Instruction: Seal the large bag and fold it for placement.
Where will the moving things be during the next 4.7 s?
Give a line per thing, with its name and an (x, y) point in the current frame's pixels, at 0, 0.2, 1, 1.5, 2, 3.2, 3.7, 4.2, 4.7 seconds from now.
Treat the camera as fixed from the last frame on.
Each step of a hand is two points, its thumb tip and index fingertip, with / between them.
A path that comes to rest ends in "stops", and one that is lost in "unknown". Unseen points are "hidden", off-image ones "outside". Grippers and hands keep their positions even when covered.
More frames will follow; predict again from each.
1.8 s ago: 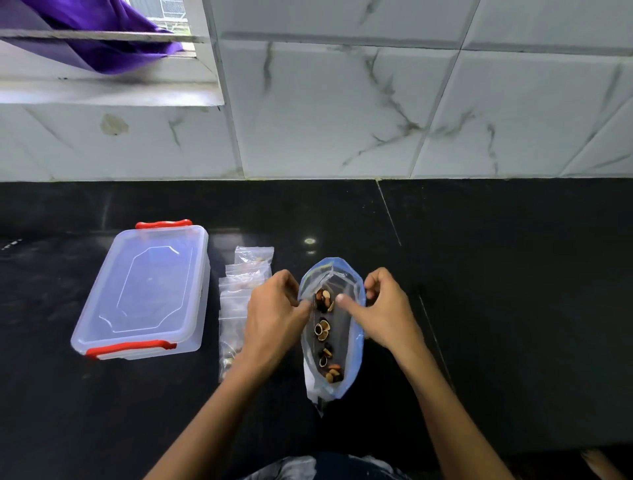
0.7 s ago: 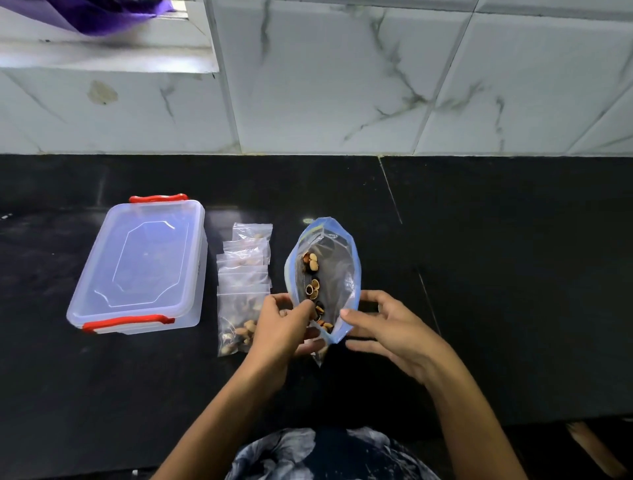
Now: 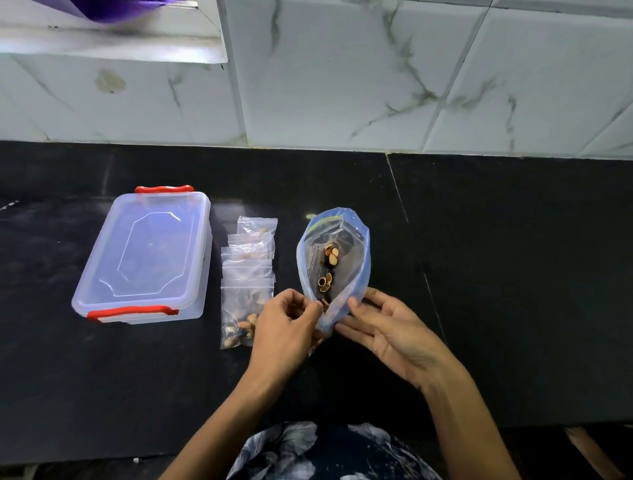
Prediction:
large clear zip bag with blue seal: (333, 269) (337, 272) (347, 280) (346, 294) (346, 306) (362, 323) (350, 315) (342, 302) (345, 289)
left hand: (320, 297)/(317, 311) (323, 302)/(326, 311) (333, 322)/(312, 285) (322, 298)/(327, 292) (321, 275)/(316, 271) (342, 255)/(327, 263) (349, 238)/(333, 223) (311, 242)/(320, 233) (310, 217)/(311, 225)
right hand: (345, 301)/(339, 290) (346, 296)/(352, 285) (343, 316)/(356, 288) (368, 297)/(368, 269) (365, 280)/(364, 261) (345, 262)/(345, 255) (339, 251)/(351, 232) (359, 256)/(364, 234) (371, 234)/(377, 231)

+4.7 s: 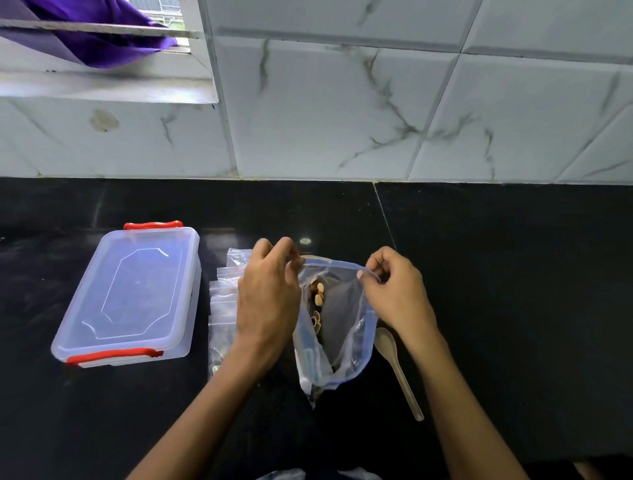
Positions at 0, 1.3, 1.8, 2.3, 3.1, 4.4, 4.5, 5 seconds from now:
large clear zip bag with blue seal: (333, 325) (331, 303) (329, 326) (324, 334) (321, 340) (329, 327) (324, 322) (326, 312)
left hand: (297, 253)/(297, 261) (319, 376)/(313, 336) (316, 380)/(304, 361) (296, 357)/(288, 344) (310, 330)/(316, 298) (309, 254)/(292, 269) (314, 257)/(296, 259) (290, 361)/(288, 346)
right hand: (358, 268)/(363, 266) (348, 341)/(335, 338) (332, 364)/(345, 353) (352, 346)/(352, 329) (353, 277)/(336, 295) (326, 268)/(341, 262) (321, 283)/(335, 266) (328, 400)/(334, 356)

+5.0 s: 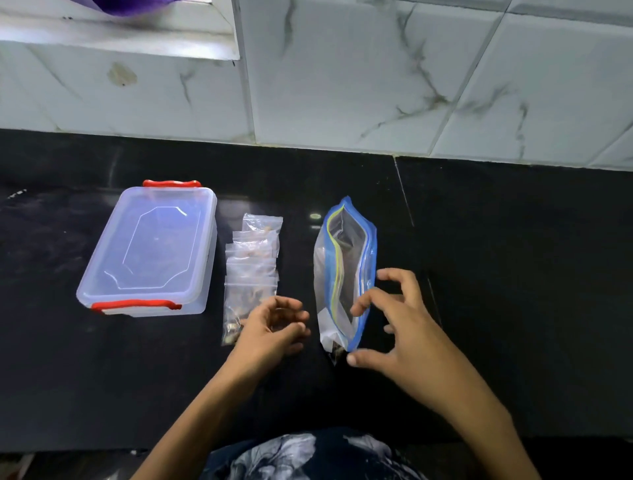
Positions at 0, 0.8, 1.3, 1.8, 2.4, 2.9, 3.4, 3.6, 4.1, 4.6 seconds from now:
large clear zip bag with blue seal: (344, 276) (365, 299) (358, 309) (356, 312) (355, 300) (351, 288) (364, 246) (370, 219) (346, 259) (345, 259)
left hand: (303, 324)/(302, 309) (312, 338)/(316, 337) (304, 360)/(288, 348) (304, 229)/(309, 227) (299, 227)/(295, 236) (301, 221)/(293, 224) (318, 178)/(324, 172) (294, 159)/(298, 170) (297, 201)/(299, 214) (295, 206)/(304, 215)
right hand: (342, 360)/(350, 319) (392, 345)/(392, 350) (411, 371)/(420, 358) (389, 228)/(390, 252) (400, 227)/(392, 241) (383, 247)/(378, 257) (360, 216)/(344, 195) (372, 190)/(356, 181) (314, 211)/(318, 209) (293, 210)/(296, 214)

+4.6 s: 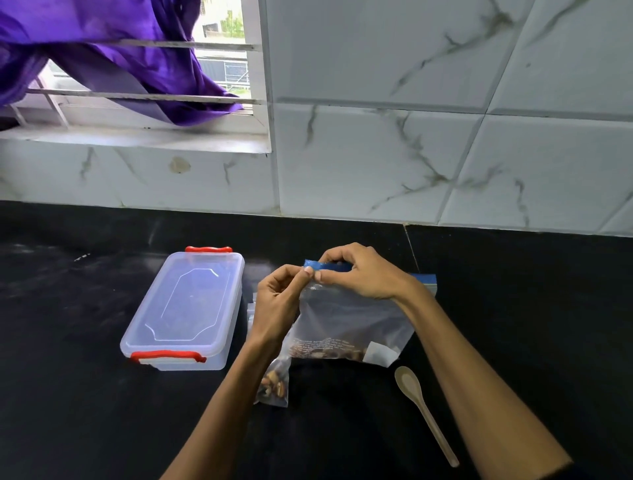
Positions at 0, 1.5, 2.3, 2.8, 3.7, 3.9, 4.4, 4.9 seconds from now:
large clear zip bag with blue seal: (354, 317) (350, 310) (342, 306) (342, 309) (346, 304) (346, 302) (346, 298) (354, 297)
left hand: (311, 269)/(318, 276) (334, 270)/(332, 269) (338, 275)/(328, 259) (353, 280)/(346, 271) (369, 267)/(362, 262) (334, 275)/(331, 268) (321, 278)/(313, 256) (316, 297)/(313, 299)
right hand: (309, 272)/(311, 276) (336, 273)/(337, 273) (372, 269)/(362, 269) (378, 269)/(373, 267) (409, 263)/(408, 262) (408, 272)/(407, 257) (370, 273)/(374, 260) (379, 305)/(375, 309)

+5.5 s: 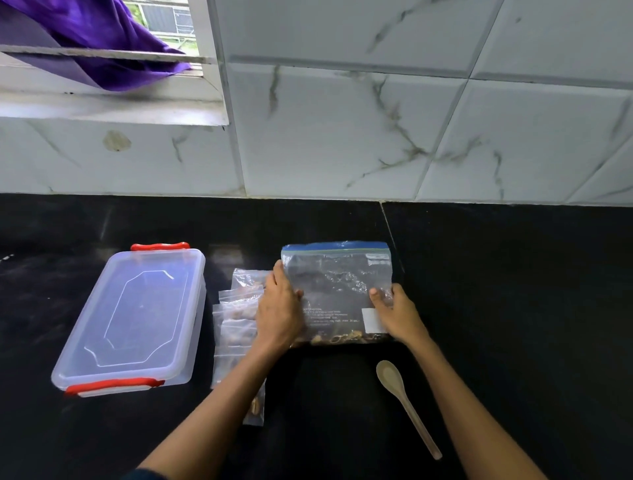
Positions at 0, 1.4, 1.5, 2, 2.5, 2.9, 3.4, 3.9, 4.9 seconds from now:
large clear zip bag with blue seal: (336, 293) (341, 284) (342, 282) (346, 274) (347, 273) (346, 269) (344, 268) stops
left hand: (299, 289)/(282, 261) (309, 314)/(318, 306) (310, 304)/(313, 305) (319, 299)/(321, 291) (314, 283)/(330, 279) (317, 274)/(330, 269) (316, 266)/(331, 267) (327, 270)/(330, 267) (331, 275)/(334, 278)
right hand: (370, 286)/(377, 291) (368, 322)/(362, 301) (372, 313)/(361, 298) (372, 287)/(370, 288) (360, 297)/(360, 282) (366, 282)/(361, 279) (367, 276)/(363, 270) (361, 284)/(359, 272) (341, 269)/(349, 270)

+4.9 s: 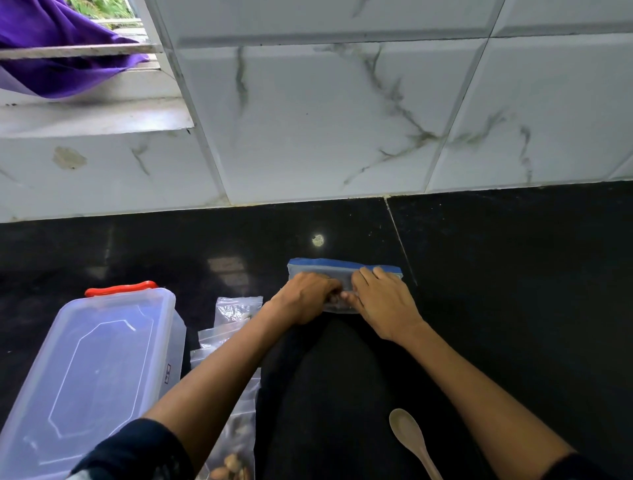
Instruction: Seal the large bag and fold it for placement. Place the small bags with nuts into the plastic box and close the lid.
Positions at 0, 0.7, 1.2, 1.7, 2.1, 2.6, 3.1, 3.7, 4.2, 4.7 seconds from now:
large clear zip bag with blue seal: (342, 285) (344, 282) (345, 275) (344, 272) (348, 273) (344, 298) (294, 371) (288, 385) (295, 382) (284, 389)
left hand: (330, 296)/(334, 299) (336, 296)/(333, 289) (330, 274)/(331, 277) (328, 277)/(330, 269) (328, 273)/(331, 268) (337, 311)/(332, 302) (304, 455)/(303, 412) (317, 437)/(302, 422) (298, 420)/(300, 404) (278, 456)/(289, 424)
right hand: (341, 291)/(352, 289) (341, 283)/(347, 290) (354, 288)/(361, 283) (354, 266)/(354, 254) (376, 286)/(355, 260) (379, 279)/(350, 266) (296, 338)/(280, 339) (295, 355)/(280, 361) (294, 353)/(280, 352) (269, 362)/(267, 366)

